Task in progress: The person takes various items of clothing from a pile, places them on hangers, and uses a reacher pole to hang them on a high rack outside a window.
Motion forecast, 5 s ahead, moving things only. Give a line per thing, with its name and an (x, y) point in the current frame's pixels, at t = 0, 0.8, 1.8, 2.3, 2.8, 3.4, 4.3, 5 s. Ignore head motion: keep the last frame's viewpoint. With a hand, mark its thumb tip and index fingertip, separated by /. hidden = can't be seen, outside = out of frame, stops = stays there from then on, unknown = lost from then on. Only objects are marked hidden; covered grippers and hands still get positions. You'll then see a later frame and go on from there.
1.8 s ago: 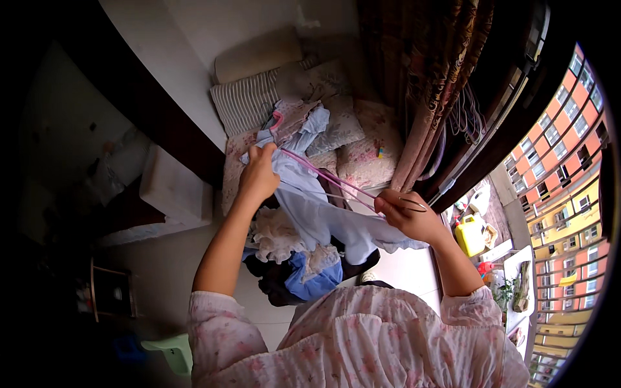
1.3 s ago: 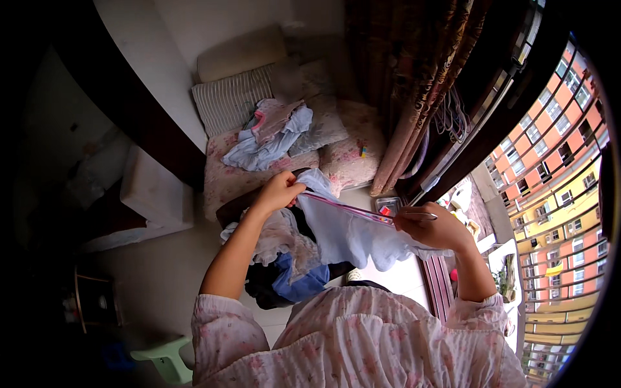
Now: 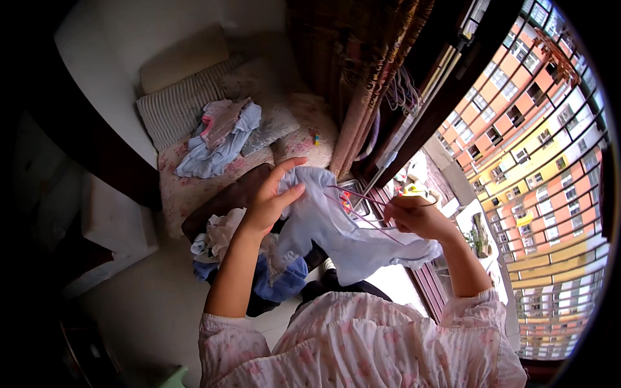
light blue sleeveless top: (344, 238) (468, 218) (485, 144) (479, 98) (469, 145) (529, 190) (553, 237) (568, 226)
pink clothes hanger: (369, 211) (463, 191) (452, 143) (399, 148) (464, 115) (570, 168) (575, 210) (589, 206)
metal reacher pole with forked tip: (406, 136) (406, 136) (406, 136) (430, 103) (527, 177) (532, 230) (533, 259) (547, 260)
left hand: (301, 189)/(301, 161) (449, 181)/(458, 163) (433, 137)/(432, 137) (381, 144)/(377, 141) (457, 104)/(454, 105) (572, 154)/(568, 155) (583, 195)/(579, 197) (568, 165)/(571, 151)
right hand: (392, 205)/(391, 217) (473, 188)/(466, 186) (486, 136)/(478, 137) (416, 115)/(417, 119) (510, 189)/(504, 188) (521, 248)/(515, 252) (521, 267)/(513, 271) (539, 264)/(530, 268)

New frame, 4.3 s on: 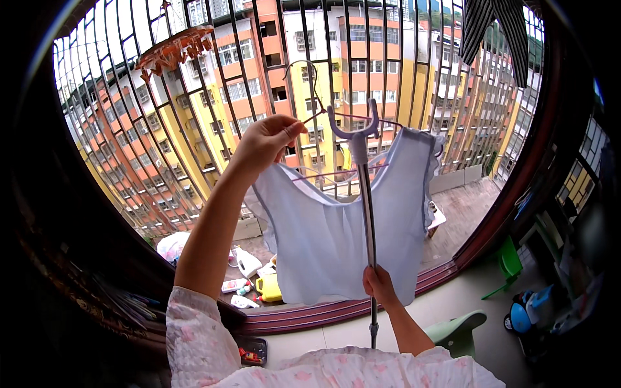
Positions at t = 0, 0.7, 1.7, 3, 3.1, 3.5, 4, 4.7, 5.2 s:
light blue sleeveless top: (340, 231) (331, 198) (391, 27) outside outside outside outside outside hidden
pink clothes hanger: (328, 141) (342, 92) hidden hidden hidden hidden hidden hidden hidden
metal reacher pole with forked tip: (370, 238) (381, 223) (406, 147) (509, 61) (507, 54) (507, 53) (473, 77) (239, 182) (140, 287)
left hand: (300, 125)/(303, 132) (251, 135)/(233, 118) (396, 233)/(389, 225) (317, 233)/(319, 216) (299, 241)/(300, 225) (275, 276)/(272, 263) (310, 278)/(308, 265) (290, 321)/(288, 319) outside/(236, 384)
right hand: (369, 268)/(368, 279) (378, 248)/(375, 263) (367, 305)/(371, 286) (490, 158)/(491, 163) (491, 144)/(494, 148) (498, 121)/(502, 124) (429, 194)/(429, 205) (298, 277)/(294, 273) (167, 284)/(173, 286)

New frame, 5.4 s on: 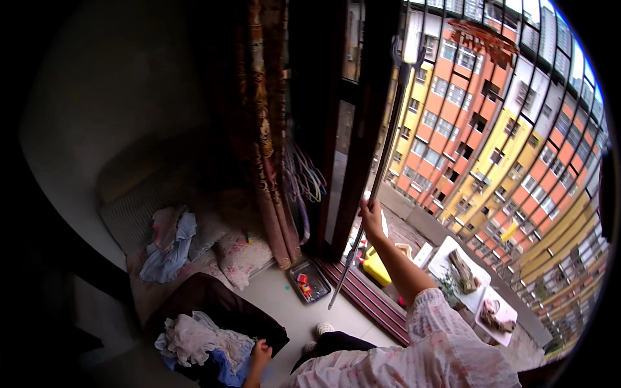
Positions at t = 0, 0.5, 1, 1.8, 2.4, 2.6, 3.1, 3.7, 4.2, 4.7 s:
metal reacher pole with forked tip: (379, 175) (329, 168) (308, 245) (338, 203) stops
dark gray pants: hidden hidden outside outside outside outside (172, 381) (325, 337) (382, 328) (381, 308)
pale pink ruffled garment: (192, 339) (192, 339) (192, 339) (197, 320) (216, 317) stops
left hand: (272, 349)/(265, 340) (272, 374)/(268, 371) (252, 374)/(245, 371) (210, 335)/(207, 326) outside outside outside/(252, 383) (297, 312)/(310, 304) (358, 314)/(382, 286) (337, 270)/(345, 266)
right hand: (362, 199)/(364, 205) (345, 184)/(338, 192) (348, 233)/(354, 227) (293, 324)/(293, 323) (297, 335)/(299, 335) (298, 335)/(299, 335) (211, 343)/(210, 358) (339, 357)/(325, 351) (382, 336)/(389, 308) (428, 305)/(431, 294)

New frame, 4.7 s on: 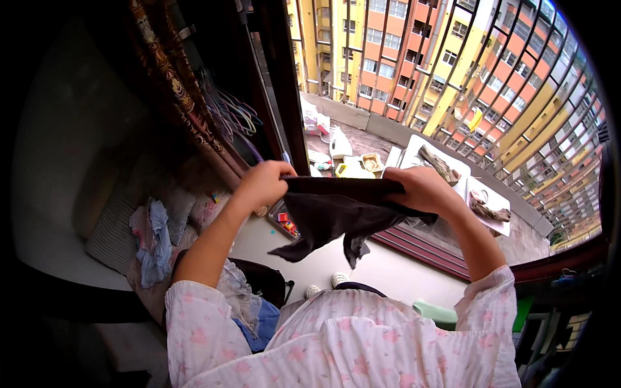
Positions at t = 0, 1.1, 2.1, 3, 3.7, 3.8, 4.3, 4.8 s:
dark gray pants: (335, 209) (364, 222) (276, 222) (243, 198) (257, 205) (259, 208) (260, 216) (248, 212)
left hand: (283, 184)/(292, 178) (329, 172)/(330, 172) (221, 220)/(221, 211) (226, 240)/(219, 240) (249, 246)/(238, 247) (251, 247)/(239, 248) (255, 253)/(243, 255) (249, 247)/(239, 249)
right hand: (393, 196)/(393, 184) (455, 190)/(450, 184) (368, 172)/(358, 150) (203, 131)/(215, 116) (210, 123)/(214, 115) (209, 125)/(212, 120) (206, 126)/(213, 114) (211, 112)/(214, 108)

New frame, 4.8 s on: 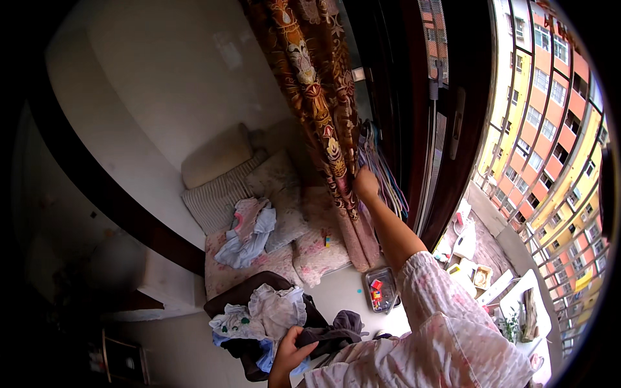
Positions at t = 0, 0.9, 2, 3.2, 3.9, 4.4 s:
dark gray pants: (335, 332) (331, 332) (329, 307) (334, 348) (351, 357) (352, 327)
purple clothes hanger: hidden (368, 187) (416, 305) (376, 348) (371, 321) (368, 286)
left hand: (318, 343)/(309, 338) (316, 338)/(309, 333) (320, 268)/(320, 271) (316, 296)/(309, 294) (335, 314)/(342, 299) (321, 282)/(325, 276)
right hand: (358, 176)/(364, 172) (363, 193)/(366, 194) (449, 310)/(431, 314) (376, 353)/(384, 360) (376, 329)/(388, 335) (429, 316)/(428, 308)

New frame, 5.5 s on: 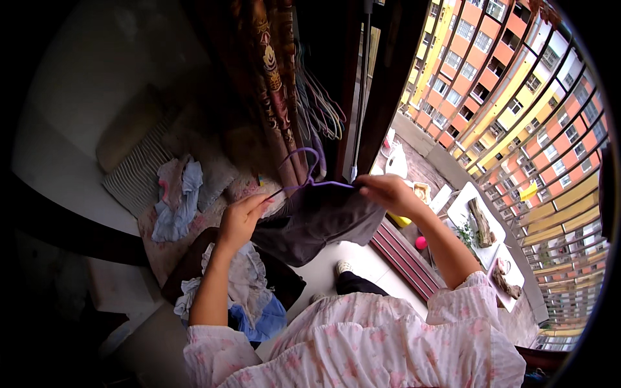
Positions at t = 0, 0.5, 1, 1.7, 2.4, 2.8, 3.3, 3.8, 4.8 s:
metal reacher pole with forked tip: (362, 107) (363, 90) (428, 128) (462, 241) (550, 289) (572, 296) hidden hidden hidden
dark gray pants: (320, 221) (311, 211) (297, 185) (453, 232) (553, 256) hidden hidden hidden hidden
purple clothes hanger: (310, 183) (269, 194) (260, 115) (527, 118) hidden hidden hidden hidden hidden
left hand: (267, 206)/(270, 200) (241, 222)/(240, 217) (221, 160)/(223, 155) (453, 131)/(450, 132) (516, 301)/(530, 291) (479, 325)/(466, 324) (574, 320)/(566, 315) unknown
right hand: (365, 193)/(360, 182) (356, 105)/(362, 101) (395, 182)/(395, 178) (435, 272)/(434, 275) (524, 296)/(521, 302) unknown

